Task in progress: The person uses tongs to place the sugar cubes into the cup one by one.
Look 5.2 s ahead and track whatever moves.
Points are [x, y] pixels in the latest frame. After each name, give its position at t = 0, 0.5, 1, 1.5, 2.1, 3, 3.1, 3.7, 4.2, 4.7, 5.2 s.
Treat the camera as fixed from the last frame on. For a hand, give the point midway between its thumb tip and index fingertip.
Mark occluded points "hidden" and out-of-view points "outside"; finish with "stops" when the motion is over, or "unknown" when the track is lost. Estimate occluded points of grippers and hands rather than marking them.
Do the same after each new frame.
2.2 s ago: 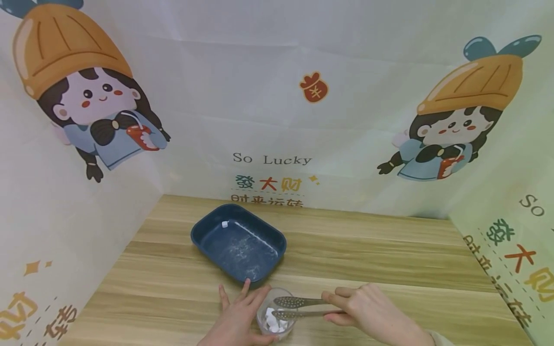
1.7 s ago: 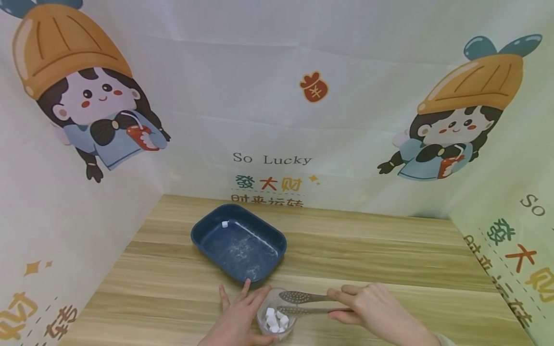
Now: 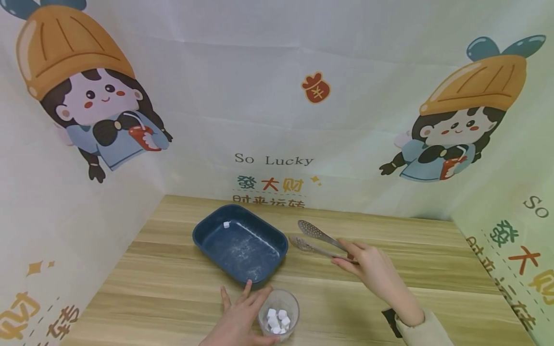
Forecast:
metal tongs: [328, 247] [314, 226] [292, 208] [277, 200] [260, 204] [246, 217] [244, 218] [239, 219] [238, 221] [241, 220] [245, 217]
right hand: [323, 246] [311, 226] [291, 211] [277, 201] [264, 206] [251, 217] [250, 216] [247, 215] [244, 219] [247, 217] [249, 216]

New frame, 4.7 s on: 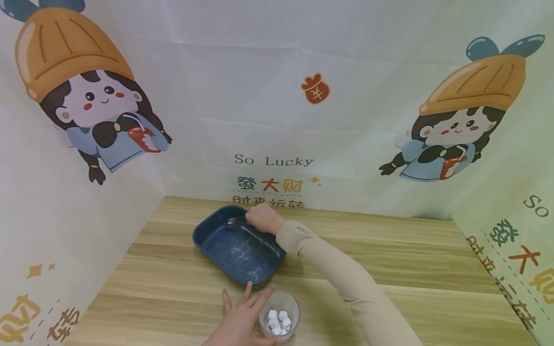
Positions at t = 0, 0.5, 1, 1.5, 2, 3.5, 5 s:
metal tongs: [241, 221] [245, 218] [251, 216] [258, 209] [271, 207] [371, 230] [321, 313]
white sugar cube: [229, 224] [231, 221] hidden hidden hidden [340, 203] hidden
right hand: [247, 218] [250, 216] [256, 215] [262, 209] [274, 207] [367, 235] [323, 303]

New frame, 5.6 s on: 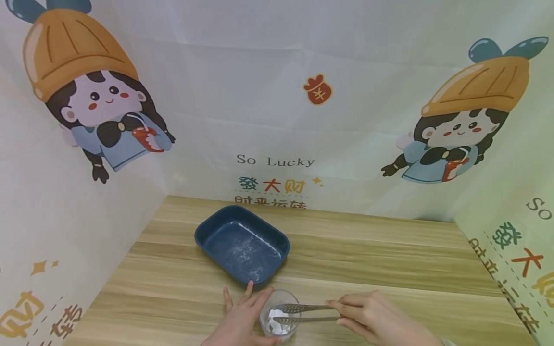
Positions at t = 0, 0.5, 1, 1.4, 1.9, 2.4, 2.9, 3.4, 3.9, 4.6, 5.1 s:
metal tongs: [321, 313] [321, 314] [333, 313] [356, 309] [361, 287] [344, 267] [330, 264] [325, 267] [326, 272] stops
right hand: [320, 303] [322, 304] [333, 303] [357, 300] [362, 286] [347, 269] [329, 265] [324, 264] [322, 269] stops

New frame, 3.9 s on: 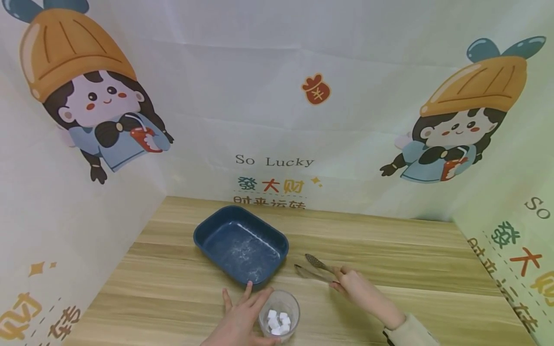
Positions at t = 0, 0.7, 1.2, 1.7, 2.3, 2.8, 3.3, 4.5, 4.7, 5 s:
right hand: [321, 269] [322, 268] [322, 269] [324, 269] [324, 270] [324, 272] [323, 274] [324, 282] stops

